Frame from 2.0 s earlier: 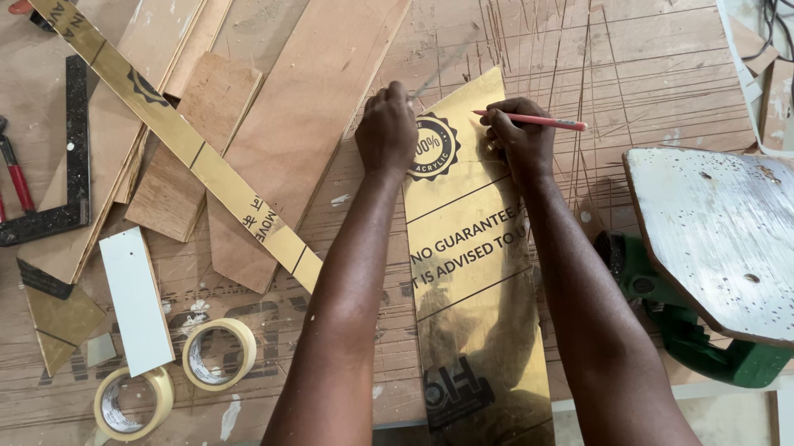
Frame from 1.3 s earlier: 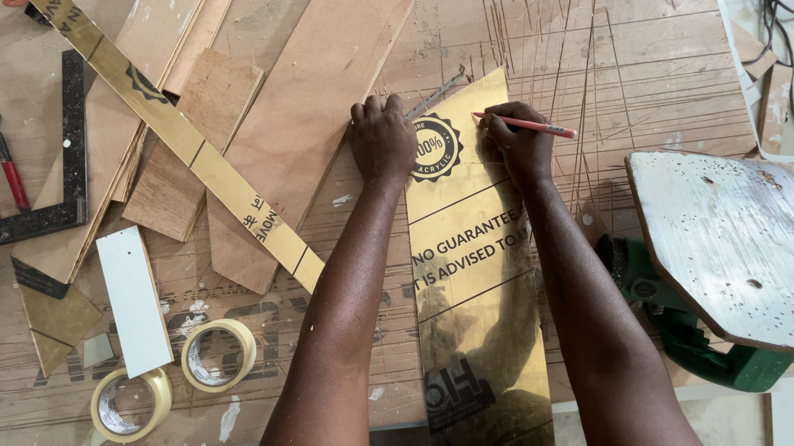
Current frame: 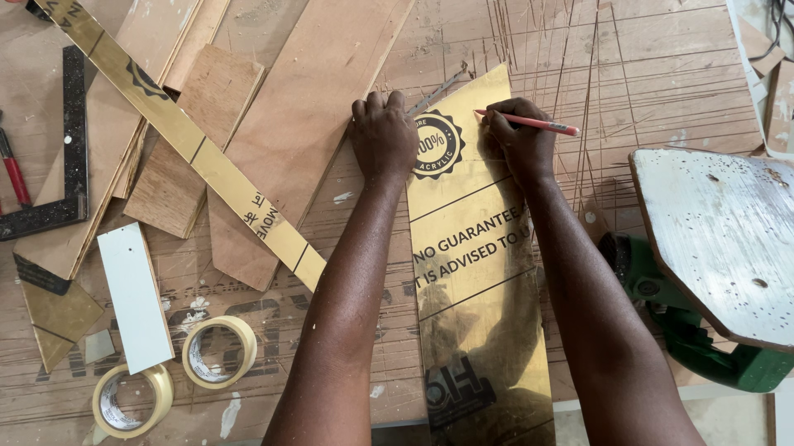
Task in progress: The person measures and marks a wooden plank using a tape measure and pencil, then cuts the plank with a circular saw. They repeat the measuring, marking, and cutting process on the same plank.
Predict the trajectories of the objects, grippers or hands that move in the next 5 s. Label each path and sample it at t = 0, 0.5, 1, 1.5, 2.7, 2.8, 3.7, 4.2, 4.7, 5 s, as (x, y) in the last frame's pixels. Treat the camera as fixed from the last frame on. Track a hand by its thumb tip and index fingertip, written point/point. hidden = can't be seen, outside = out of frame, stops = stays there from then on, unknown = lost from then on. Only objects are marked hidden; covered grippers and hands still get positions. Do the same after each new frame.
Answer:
pink pencil: (527, 121) (528, 122) (523, 133) (574, 420) (564, 321) (523, 332) (415, 304) (410, 307) (407, 302) (414, 301)
blue tape measure: hidden hidden (405, 172) (380, 438) (389, 268) (369, 273) (317, 289) stops
long narrow gold acrylic strip: (182, 129) (182, 129) (182, 129) (182, 129) (182, 129) (182, 129) (182, 129) (166, 148) (171, 126) outside
black try square: (76, 167) (76, 167) (76, 167) (76, 167) (76, 167) (76, 167) (103, 164) (53, 162) stops
left hand: (401, 117)/(397, 105) (403, 116)/(397, 107) (395, 131)/(385, 126) (408, 400)/(408, 402) (401, 231)/(395, 231) (379, 238)/(370, 245) (141, 213)/(116, 188) (279, 204)/(228, 196) (252, 166)/(188, 137) (110, 184)/(90, 174)
right hand: (491, 114)/(493, 113) (490, 116)/(493, 116) (510, 110)/(512, 99) (559, 405)/(581, 354) (558, 310)/(567, 296) (511, 319)/(524, 294) (420, 305)/(413, 279) (417, 307)/(405, 283) (413, 301)/(398, 267) (418, 310)/(410, 271)

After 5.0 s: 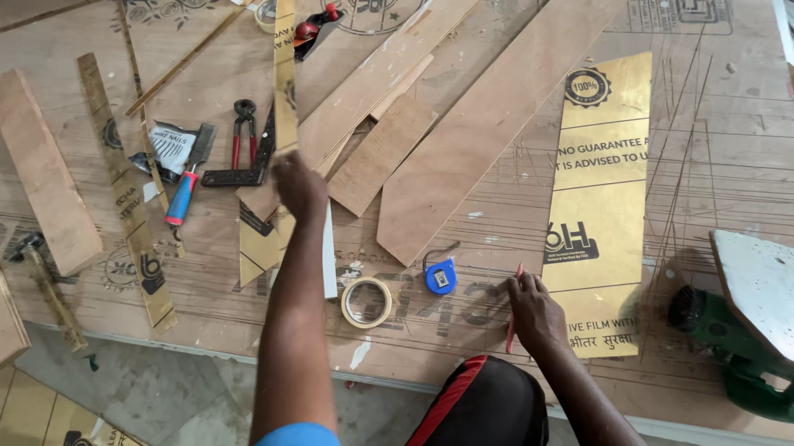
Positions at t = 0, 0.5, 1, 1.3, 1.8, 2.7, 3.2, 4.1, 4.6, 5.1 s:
pink pencil: (514, 310) (470, 311) (621, 344) (625, 344) (619, 346) (524, 305) (509, 268) (624, 382) (595, 396) (582, 400)
long plywood plank with pointed end: (490, 109) (490, 109) (490, 109) (490, 109) (490, 109) (571, 118) (613, 122) (746, 237) (750, 242) (771, 257)
long narrow gold acrylic strip: (287, 87) (310, 131) stops
wide gold acrylic sheet: (598, 204) (598, 204) (599, 206) (620, 203) (649, 213) stops
left hand: (312, 170)/(303, 160) (426, 225)/(399, 196) (559, 305)/(551, 250) (565, 293)/(566, 243) (497, 206)/(472, 157) (455, 222)/(416, 188) (457, 204)/(438, 200) (576, 251)/(559, 245) (566, 258)/(543, 227) (572, 263)/(553, 231)
right hand: (516, 318)/(515, 283) (467, 311)/(466, 278) (631, 337)/(649, 322) (633, 334)/(650, 322) (633, 333)/(645, 315) (509, 290)/(524, 270) (493, 261)/(501, 244) (618, 366)/(625, 346) (605, 383)/(609, 362) (596, 391)/(611, 370)

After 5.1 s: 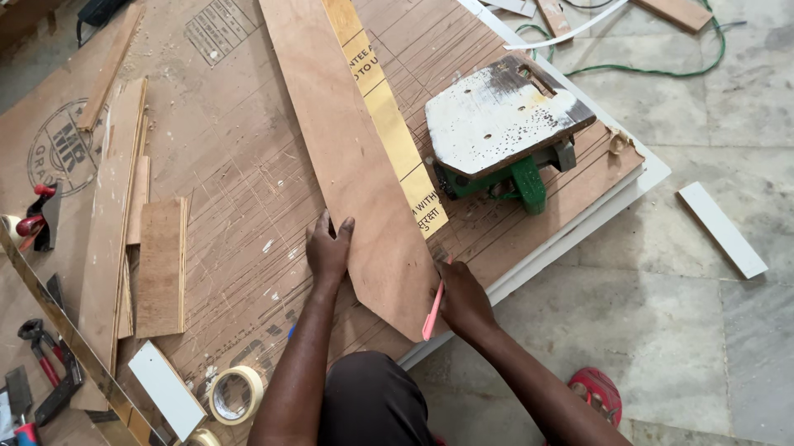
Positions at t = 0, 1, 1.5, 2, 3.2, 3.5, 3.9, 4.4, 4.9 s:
pink pencil: (434, 308) (432, 319) (426, 324) (432, 319) stops
long plywood plank with pointed end: (341, 136) (357, 139) (356, 137) (356, 136) (355, 124) (358, 131) (362, 132) (363, 132) (353, 132)
left hand: (352, 218)/(325, 207) (336, 218)/(324, 198) (327, 216)/(318, 196) (335, 220)/(314, 193) (333, 223)/(314, 194) (332, 222)/(314, 194) (334, 221)/(314, 192) stops
right hand: (437, 293)/(438, 266) (430, 320)/(427, 277) (425, 324)/(421, 280) (422, 329)/(425, 279) (432, 319)/(425, 278) (433, 320)/(425, 278) (432, 319)/(425, 275) (430, 320)/(427, 275) (426, 325)/(426, 275)

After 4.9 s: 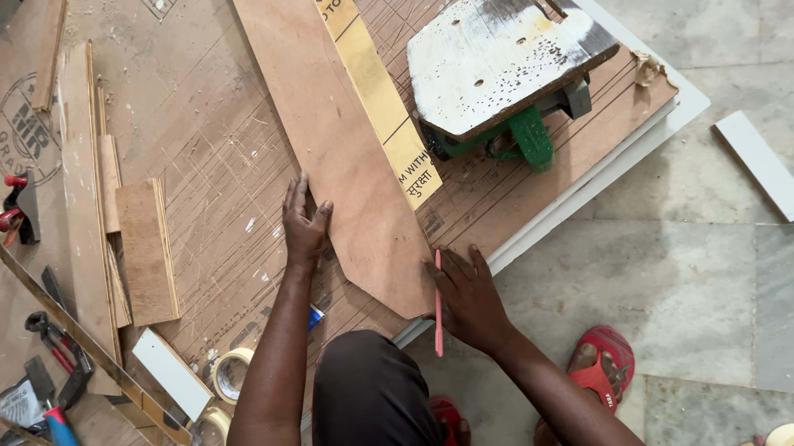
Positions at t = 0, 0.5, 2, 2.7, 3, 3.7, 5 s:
pink pencil: (438, 302) (368, 134) (309, 82) (312, 26) stops
long plywood plank with pointed end: (323, 118) (326, 102) (307, 75) (309, 68) (309, 70) stops
left hand: (334, 203)/(304, 173) (345, 203)/(325, 168) (303, 81)/(272, 63) (305, 83)/(273, 64) (307, 83)/(274, 65) (306, 80)/(276, 63) (309, 87)/(279, 52)
right hand: (430, 313)/(428, 261) (363, 131)/(364, 86) (311, 54)/(314, 31) (302, 35)/outside (302, 36)/outside (304, 35)/outside (304, 37)/outside

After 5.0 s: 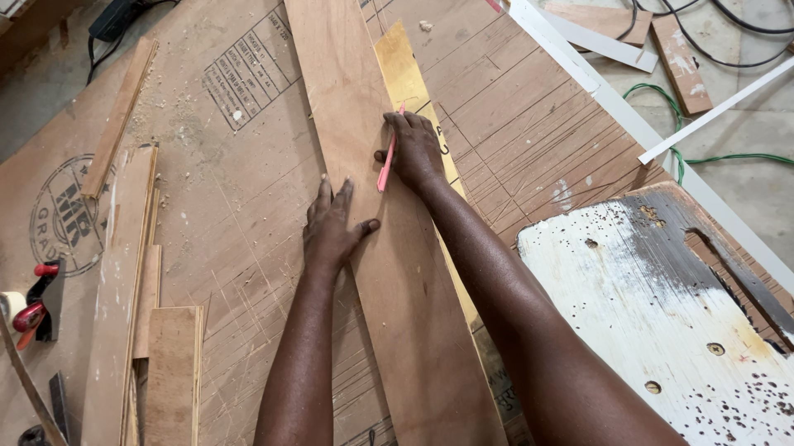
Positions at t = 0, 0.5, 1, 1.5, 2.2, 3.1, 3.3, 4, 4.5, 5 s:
pink pencil: (390, 151) (390, 152) (388, 173) outside outside outside outside outside outside outside
long plywood plank with pointed end: (377, 204) (378, 200) (386, 206) (390, 282) (410, 314) (413, 326) (417, 322) (439, 327) (454, 325) (454, 328)
left hand: (380, 225)/(346, 178) (424, 298)/(390, 204) (427, 284)/(395, 188) (428, 257)/(371, 193) (412, 295)/(384, 192) (413, 279)/(382, 192) (414, 264)/(377, 190) (413, 421)/(387, 401) (404, 417)/(397, 409) (398, 425)/(391, 415)
right hand: (377, 158)/(388, 117) (378, 159)/(386, 119) (392, 148)/(396, 137) outside/(363, 416) outside outside outside outside outside outside

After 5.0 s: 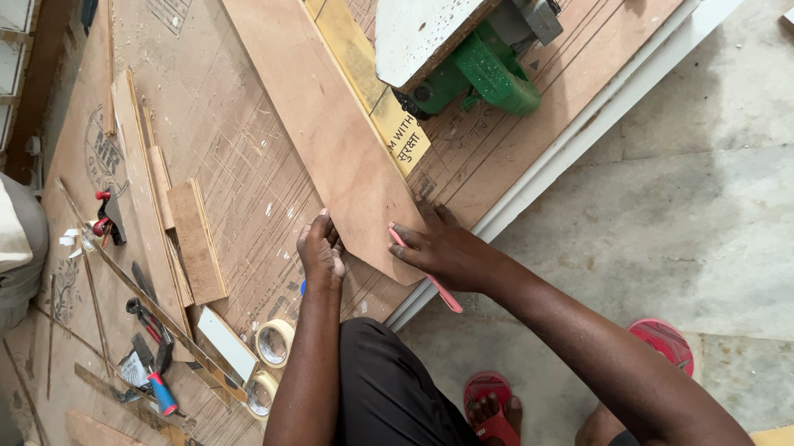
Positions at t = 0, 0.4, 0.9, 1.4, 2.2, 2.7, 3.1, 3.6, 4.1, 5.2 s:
pink pencil: (424, 269) (423, 269) (422, 272) (422, 271) (426, 271) (427, 270) (427, 270) (426, 271) (423, 263) (339, 158)
long plywood plank with pointed end: (319, 108) (315, 114) (318, 114) (317, 112) (315, 115) (317, 113) (315, 114) (301, 111) (295, 95) (281, 77)
left hand: (324, 211)/(327, 214) (323, 213)/(325, 216) (322, 213)/(326, 215) (322, 213)/(326, 216) (327, 214)/(330, 217) (328, 213)/(330, 218) (331, 214)/(333, 219) (353, 200)/(311, 173) (369, 152)/(327, 94) (293, 104)/(279, 95)
right hand: (422, 261)/(394, 248) (422, 263)/(390, 245) (419, 265)/(390, 248) (419, 265)/(389, 246) (423, 267)/(392, 247) (427, 266)/(394, 245) (426, 266)/(394, 244) (429, 267)/(395, 247) (422, 257)/(391, 238) (336, 148)/(330, 121)

